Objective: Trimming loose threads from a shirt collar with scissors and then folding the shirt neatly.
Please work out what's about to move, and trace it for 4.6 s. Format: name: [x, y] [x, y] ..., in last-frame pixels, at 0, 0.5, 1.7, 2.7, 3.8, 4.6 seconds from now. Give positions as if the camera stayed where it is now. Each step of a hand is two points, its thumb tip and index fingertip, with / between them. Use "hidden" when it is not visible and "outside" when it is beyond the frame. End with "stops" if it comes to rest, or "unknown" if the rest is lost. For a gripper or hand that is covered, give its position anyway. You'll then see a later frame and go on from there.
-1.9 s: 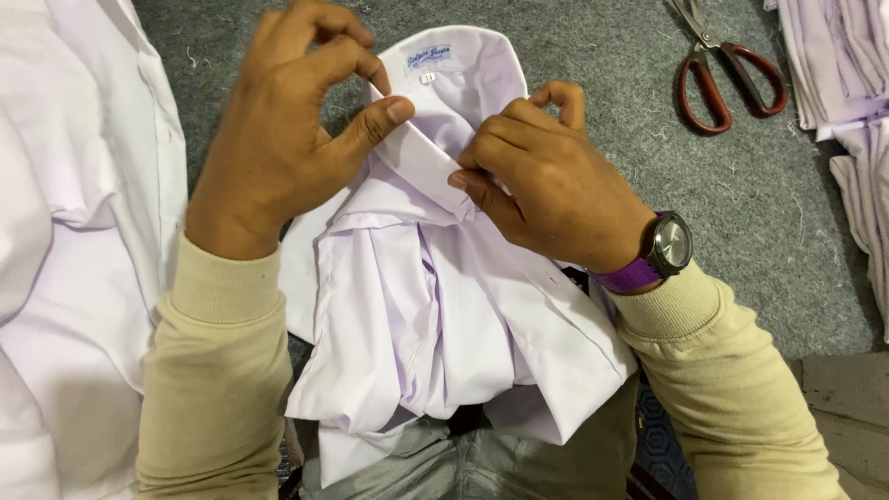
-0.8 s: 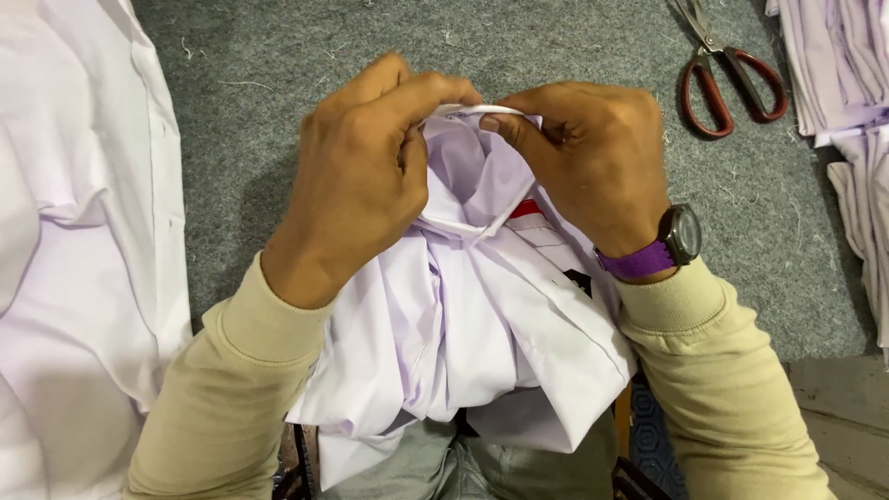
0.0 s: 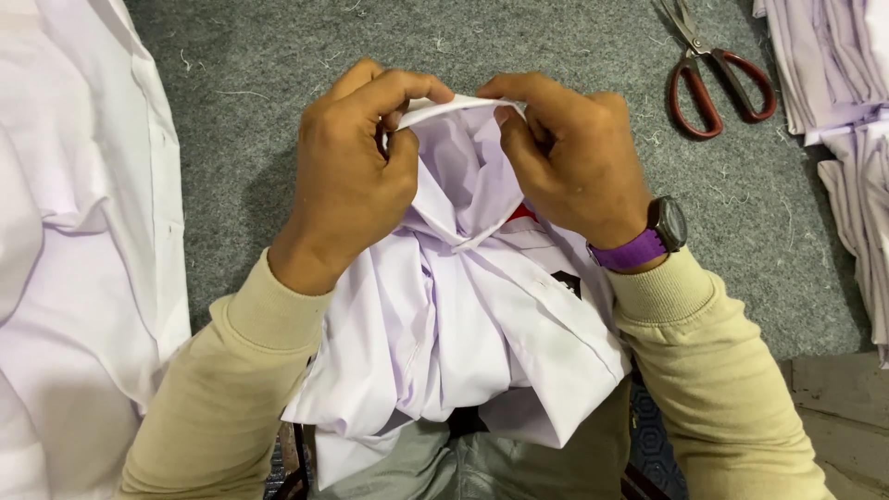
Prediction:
left hand: [396, 133]/[447, 100] [399, 84]/[408, 61] [443, 124]/[462, 61] [437, 111]/[457, 66] [394, 114]/[424, 92] [423, 131]/[450, 88]
right hand: [512, 115]/[486, 100] [528, 77]/[520, 100] [511, 106]/[469, 80] [498, 112]/[465, 85] [493, 110]/[459, 88] [510, 90]/[486, 75]

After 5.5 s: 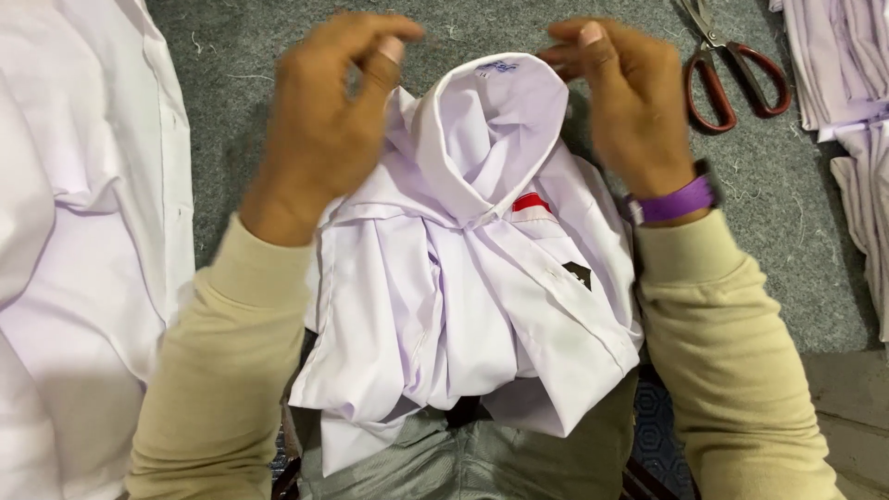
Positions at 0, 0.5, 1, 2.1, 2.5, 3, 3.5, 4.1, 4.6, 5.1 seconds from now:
white short-sleeved shirt with flag patch and badge: [465, 271] [465, 268] [463, 227] [466, 233] [463, 234] [464, 234] [464, 234] [463, 233] [464, 230] [472, 211]
left hand: [394, 43]/[420, 35] [378, 111]/[385, 121] outside [411, 123]/[416, 111] [439, 170]/[437, 140] [449, 149]/[448, 130] [452, 153]/[446, 144] [432, 120]/[428, 123] [296, 91]/[295, 90] [250, 7]/[219, 7]
right hand: [583, 27]/[549, 34] [551, 101]/[545, 96] outside/[690, 12] [507, 153]/[506, 151] [499, 135]/[551, 159] [505, 142]/[483, 134] [507, 142]/[483, 135] [526, 115]/[535, 131] [659, 79]/[680, 90] unknown

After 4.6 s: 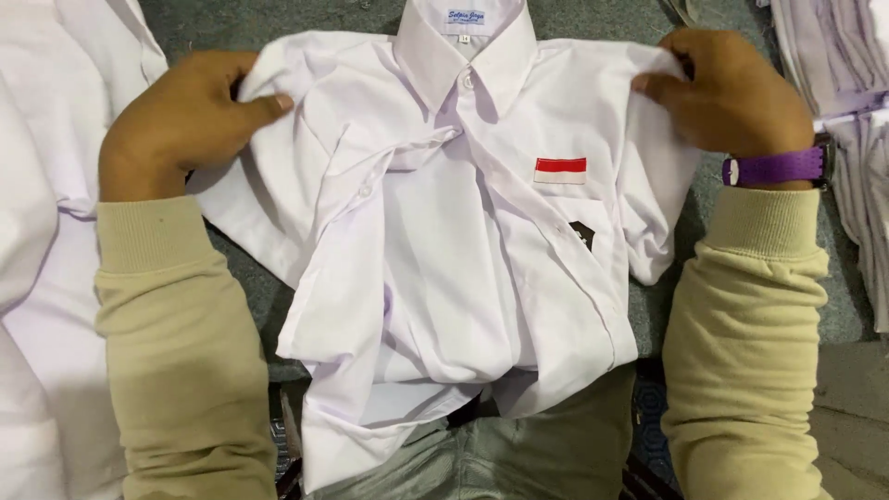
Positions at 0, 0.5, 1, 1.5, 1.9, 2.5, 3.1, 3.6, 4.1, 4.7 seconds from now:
white short-sleeved shirt with flag patch and badge: [456, 229] [464, 210] stops
left hand: [288, 97]/[288, 95] [243, 16]/[212, 17] [263, 35]/outside [440, 182]/[432, 139] [392, 115]/[415, 78] [419, 115]/[417, 98] [440, 117]/[411, 144] [439, 155]/[436, 149] [443, 128]/[447, 104] [442, 145]/[450, 114]

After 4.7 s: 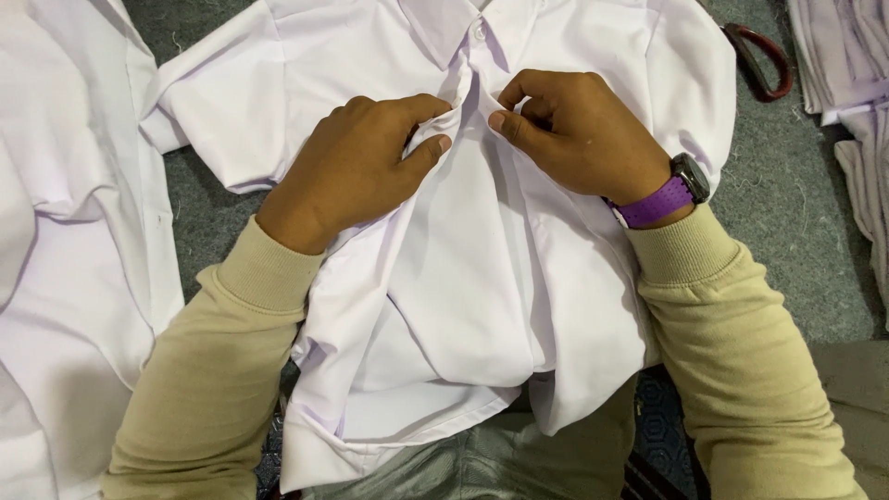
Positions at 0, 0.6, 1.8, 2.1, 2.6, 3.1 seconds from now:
left hand: [439, 142]/[447, 108] [436, 132]/[450, 107] [455, 165]/[482, 96] [452, 154]/[470, 118] [454, 162]/[475, 140] [458, 164]/[474, 140]
right hand: [493, 116]/[512, 131] [496, 112]/[509, 123] [487, 139]/[489, 127] [483, 143]/[491, 136] [479, 154]/[485, 153] [477, 161]/[480, 153]

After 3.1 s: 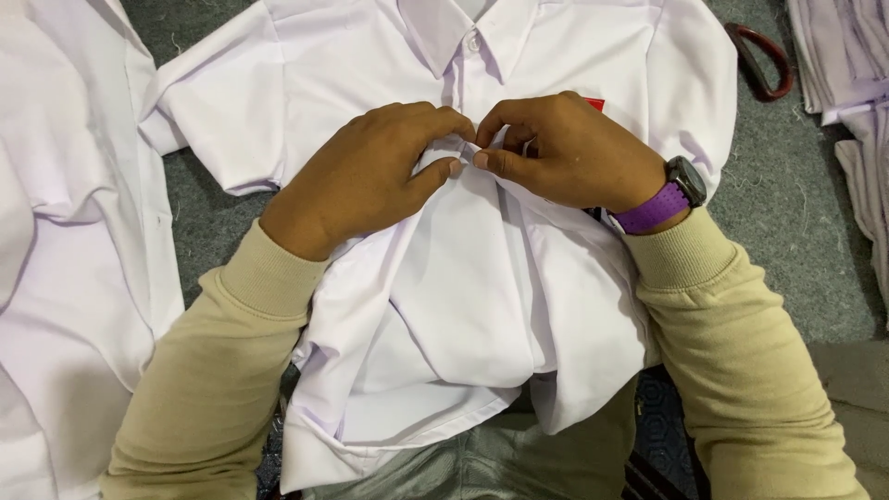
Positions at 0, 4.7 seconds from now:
left hand: [458, 165]/[474, 140] [446, 151]/[394, 138]
right hand: [477, 162]/[480, 153] [517, 22]/[518, 2]

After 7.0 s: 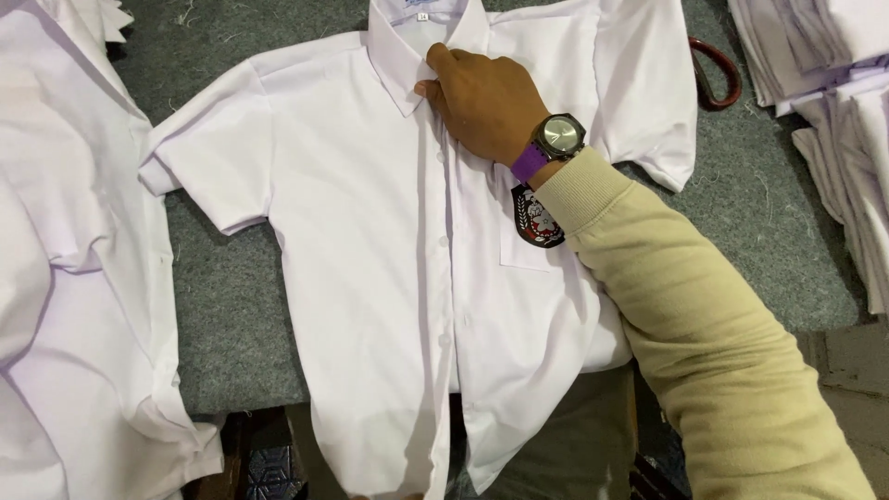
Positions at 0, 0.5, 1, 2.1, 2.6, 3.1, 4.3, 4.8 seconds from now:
right hand: [421, 83]/[445, 78] [421, 84]/[446, 80] [426, 78]/[449, 75] [482, 58]/[484, 26] unknown

